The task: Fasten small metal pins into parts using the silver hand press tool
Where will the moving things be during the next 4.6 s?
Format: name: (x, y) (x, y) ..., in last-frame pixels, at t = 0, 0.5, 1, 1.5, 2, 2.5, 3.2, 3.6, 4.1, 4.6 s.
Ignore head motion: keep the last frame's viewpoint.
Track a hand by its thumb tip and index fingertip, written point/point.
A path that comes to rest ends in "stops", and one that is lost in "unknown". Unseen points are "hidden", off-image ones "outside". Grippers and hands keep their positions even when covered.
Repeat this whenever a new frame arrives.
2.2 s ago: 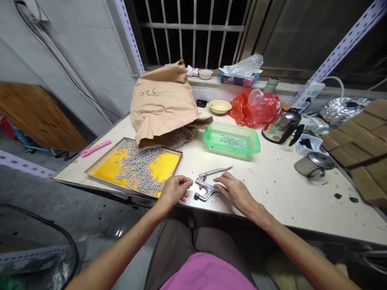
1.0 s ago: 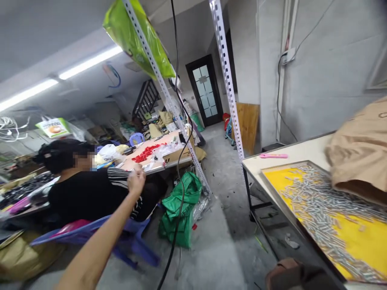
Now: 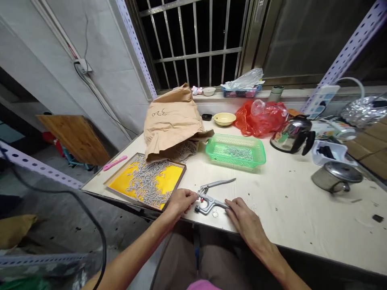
silver hand press tool: (212, 201) (213, 196) (213, 194) (213, 195) (212, 197) (213, 197) (213, 197) (212, 195) (220, 194) (221, 193)
small metal pin: (199, 196) (203, 200) (203, 198) (203, 201) (204, 204) (203, 205) (203, 207) hidden hidden hidden
left hand: (201, 194)/(197, 201) (209, 198)/(199, 204) (208, 197)/(198, 202) (208, 203)/(198, 206) (211, 206)/(200, 210) (211, 207)/(200, 211) (211, 206)/(200, 213) (208, 201)/(207, 198) (219, 199)/(220, 191) (221, 197)/(220, 194)
right hand: (229, 208)/(224, 202) (231, 203)/(226, 203) (232, 199)/(228, 202) (233, 199)/(228, 202) (232, 201)/(229, 202) (227, 207)/(219, 176) (226, 204)/(224, 187) (226, 204)/(225, 188) (225, 203)/(226, 193) (224, 198)/(226, 194)

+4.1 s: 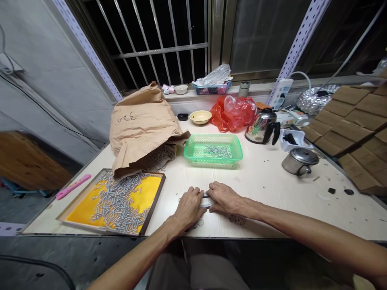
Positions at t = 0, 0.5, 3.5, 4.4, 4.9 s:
silver hand press tool: (204, 201) (205, 201) (193, 211) (195, 204) (196, 205)
left hand: (204, 208)/(204, 198) (205, 205)/(204, 201) (136, 197)/(134, 201) (184, 206)/(183, 210) (191, 210)/(185, 218)
right hand: (210, 210)/(210, 199) (209, 205)/(210, 200) (204, 218)/(195, 208) (204, 205)/(198, 204) (209, 206)/(200, 205)

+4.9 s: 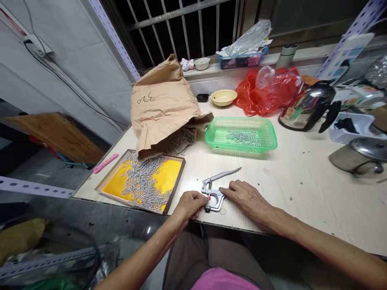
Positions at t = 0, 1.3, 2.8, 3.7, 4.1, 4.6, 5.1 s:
silver hand press tool: (216, 193) (221, 197) (224, 200) (226, 200) (225, 196) (219, 184) (213, 185)
small metal pin: (208, 201) (210, 208) (210, 209) (210, 209) hidden hidden hidden
left hand: (212, 197)/(205, 203) (210, 206)/(208, 210) (209, 210)/(208, 216) (210, 206)/(205, 211) (222, 196)/(223, 179) (222, 186)/(220, 188) (218, 193)/(220, 182)
right hand: (230, 195)/(221, 193) (233, 175)/(232, 177) (236, 177)/(234, 179) (234, 206)/(233, 188) (224, 198)/(222, 181) (220, 186)/(224, 185) (224, 191)/(222, 180)

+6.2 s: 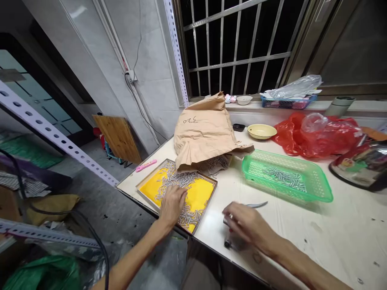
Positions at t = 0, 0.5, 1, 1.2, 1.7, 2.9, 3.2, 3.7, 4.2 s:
silver hand press tool: (239, 223) (239, 223) (248, 225) (250, 225) (251, 232) (253, 230) (254, 230) (262, 230) (265, 233)
small metal pin: hidden hidden (227, 219) (230, 225) (233, 234) (232, 234) (233, 234) hidden hidden
left hand: (185, 192)/(188, 191) (189, 186)/(191, 190) (226, 218)/(223, 222) (233, 225)/(228, 228) (235, 232)/(233, 238) (237, 233)/(230, 239) (238, 234)/(230, 239) (250, 238)/(250, 220) (260, 242)/(259, 219)
right hand: (231, 217)/(225, 218) (274, 205)/(269, 194) (260, 234)/(260, 240) (262, 235)/(261, 242) (264, 239)/(261, 243) (263, 247)/(254, 202) (263, 244)/(257, 209) (262, 239)/(262, 221) (267, 243)/(261, 220)

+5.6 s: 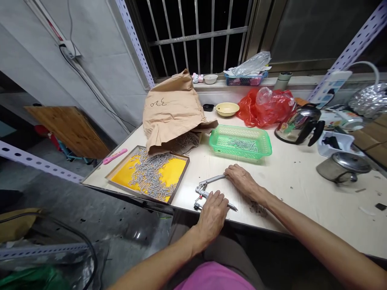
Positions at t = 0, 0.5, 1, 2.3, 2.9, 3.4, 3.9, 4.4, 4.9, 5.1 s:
silver hand press tool: (209, 193) (208, 195) (208, 197) (218, 189) (219, 189) (217, 189) (216, 189) (218, 186) stops
small metal pin: hidden hidden hidden hidden hidden hidden hidden (203, 187) (210, 189) (210, 190)

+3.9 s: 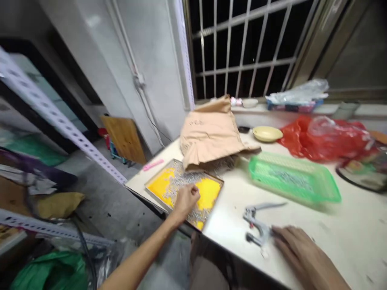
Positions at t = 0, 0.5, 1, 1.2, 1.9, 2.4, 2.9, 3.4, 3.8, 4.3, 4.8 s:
silver hand press tool: (261, 226) (263, 222) (264, 219) (264, 220) (266, 228) (263, 225) (265, 227) (279, 230) (281, 228) (259, 228) (260, 230)
small metal pin: hidden (245, 218) (253, 223) (254, 225) (255, 234) (256, 232) hidden hidden hidden hidden hidden
left hand: (196, 196)/(201, 194) (247, 220)/(246, 222) (258, 224)/(250, 228) (260, 228)/(252, 229) (263, 237)/(254, 239) (261, 239)/(254, 242) (260, 232)/(255, 231) (279, 237)/(279, 217) (281, 229)/(278, 228) (292, 260)/(298, 249) outside/(310, 281)
right hand: (282, 243)/(274, 229) (281, 232)/(271, 224) (283, 233)/(270, 222) (284, 233)/(271, 223) (283, 239)/(275, 221) (281, 245)/(270, 202) (280, 240)/(281, 223) (291, 246)/(286, 222) (284, 230)/(290, 232) (288, 217)/(287, 219) (252, 242)/(249, 243)

